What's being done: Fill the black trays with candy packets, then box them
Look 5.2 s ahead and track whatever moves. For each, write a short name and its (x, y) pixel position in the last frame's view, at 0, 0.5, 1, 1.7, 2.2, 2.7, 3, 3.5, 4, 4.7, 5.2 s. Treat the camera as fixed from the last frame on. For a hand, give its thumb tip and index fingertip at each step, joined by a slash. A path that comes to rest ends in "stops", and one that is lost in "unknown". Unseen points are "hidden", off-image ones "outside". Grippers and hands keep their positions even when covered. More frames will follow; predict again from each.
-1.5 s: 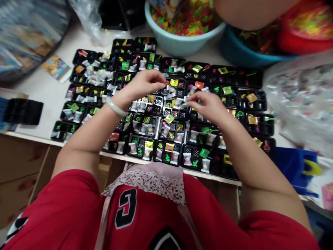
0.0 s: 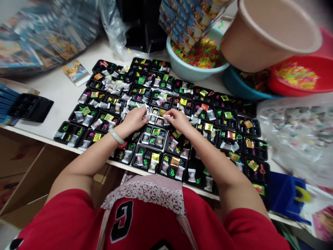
small white candy packet: hidden hidden hidden (145, 103) (152, 102) (144, 111) hidden hidden hidden hidden hidden
small white candy packet: hidden hidden hidden hidden hidden hidden (109, 99) (127, 98) (126, 93) hidden hidden
left hand: (147, 119)/(146, 117) (141, 117)/(140, 116) (141, 118)/(138, 118) (139, 118)/(136, 118) (125, 116)/(120, 115) (115, 113)/(114, 113) (109, 94)/(106, 93) (124, 101)/(130, 100) (129, 92)/(127, 93) (132, 108)/(134, 106) (135, 79)/(132, 78)
right hand: (164, 116)/(165, 117) (157, 115)/(156, 114) (145, 113)/(139, 106) (143, 100)/(142, 99) (146, 93)/(152, 93) (145, 111)/(144, 108) (145, 112)/(141, 109) (144, 95)/(148, 93) (141, 100)/(141, 101) (142, 106)/(140, 104) (149, 86)/(150, 87)

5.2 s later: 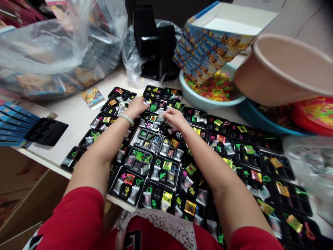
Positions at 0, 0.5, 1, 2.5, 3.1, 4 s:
small white candy packet: (162, 114) (161, 93) (169, 91) hidden hidden hidden
left hand: (148, 107)/(145, 105) (144, 90)/(146, 89) (158, 86)/(157, 87) (174, 119)/(174, 118) (169, 115)/(169, 116) (170, 113)/(171, 113)
right hand: (162, 115)/(163, 116) (162, 94)/(161, 96) (167, 86)/(165, 84) (179, 127)/(182, 128) (184, 117)/(182, 119) (180, 118)/(178, 119)

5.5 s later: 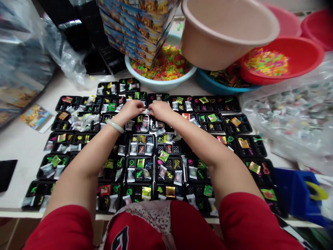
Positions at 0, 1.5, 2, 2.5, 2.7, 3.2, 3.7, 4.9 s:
small white candy packet: hidden hidden (171, 118) (179, 144) (177, 144) hidden hidden hidden
left hand: (144, 110)/(144, 111) (154, 126)/(156, 126) (153, 119)/(154, 117) (171, 140)/(170, 135) (170, 141)/(170, 135) (166, 136)/(165, 133) (165, 154)/(167, 151) (180, 136)/(182, 134)
right hand: (150, 113)/(149, 111) (160, 125)/(153, 121) (168, 113)/(171, 113) (179, 142)/(179, 142) (179, 142)/(177, 141) (180, 137)/(174, 134) (180, 138)/(178, 135) (205, 134)/(209, 132)

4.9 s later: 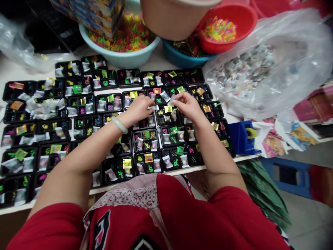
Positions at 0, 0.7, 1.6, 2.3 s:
small white candy packet: (154, 108) (157, 91) (167, 94) (166, 114)
small white candy packet: (172, 102) (185, 90) (177, 103) hidden
left hand: (152, 109)/(153, 108) (156, 96)/(159, 93) (166, 88)/(167, 87) (164, 113)/(165, 113)
right hand: (170, 101)/(174, 100) (185, 87)/(184, 88) (176, 101)/(172, 100) (172, 114)/(169, 111)

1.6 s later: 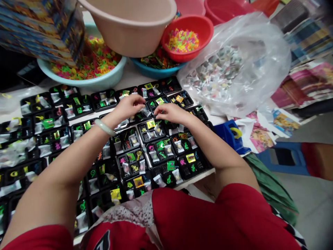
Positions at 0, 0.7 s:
small white candy packet: (145, 111) (149, 132)
left hand: (143, 106)/(144, 104) (146, 132)/(147, 131)
right hand: (156, 117)/(153, 115) (156, 129)/(152, 126)

